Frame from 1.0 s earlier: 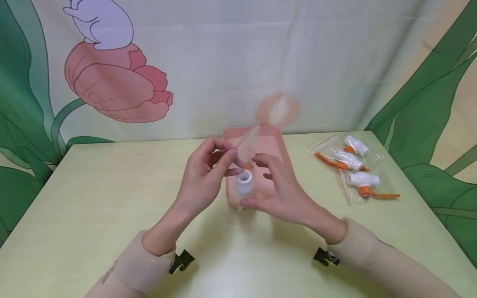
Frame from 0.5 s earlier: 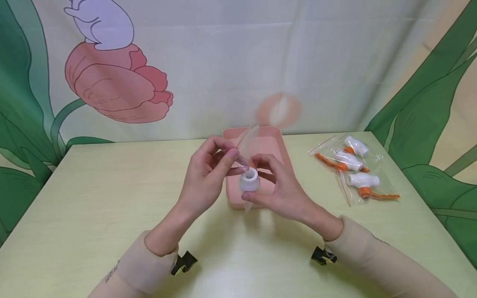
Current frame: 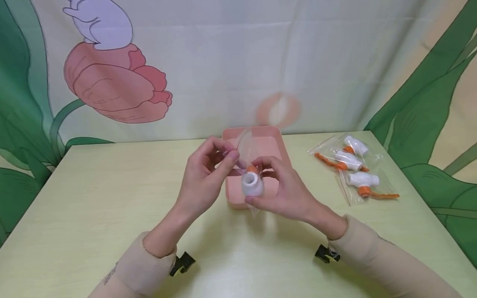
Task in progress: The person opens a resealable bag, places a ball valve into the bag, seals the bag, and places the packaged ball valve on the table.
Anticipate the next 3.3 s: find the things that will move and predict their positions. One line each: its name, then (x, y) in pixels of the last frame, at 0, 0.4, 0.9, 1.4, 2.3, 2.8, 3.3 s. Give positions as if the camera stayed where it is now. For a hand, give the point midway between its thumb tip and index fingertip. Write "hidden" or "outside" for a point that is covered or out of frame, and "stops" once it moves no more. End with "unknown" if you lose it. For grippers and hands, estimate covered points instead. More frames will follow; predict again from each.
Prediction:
clear resealable bag with white and orange ball valve: (252, 176) (256, 180) (269, 181) (294, 172) (314, 174) stops
left hand: (232, 154) (230, 156) (234, 160) (237, 166) (236, 175) (235, 181) (234, 194)
right hand: (243, 178) (248, 183) (260, 186) (282, 176) (302, 179) (299, 179) (299, 173)

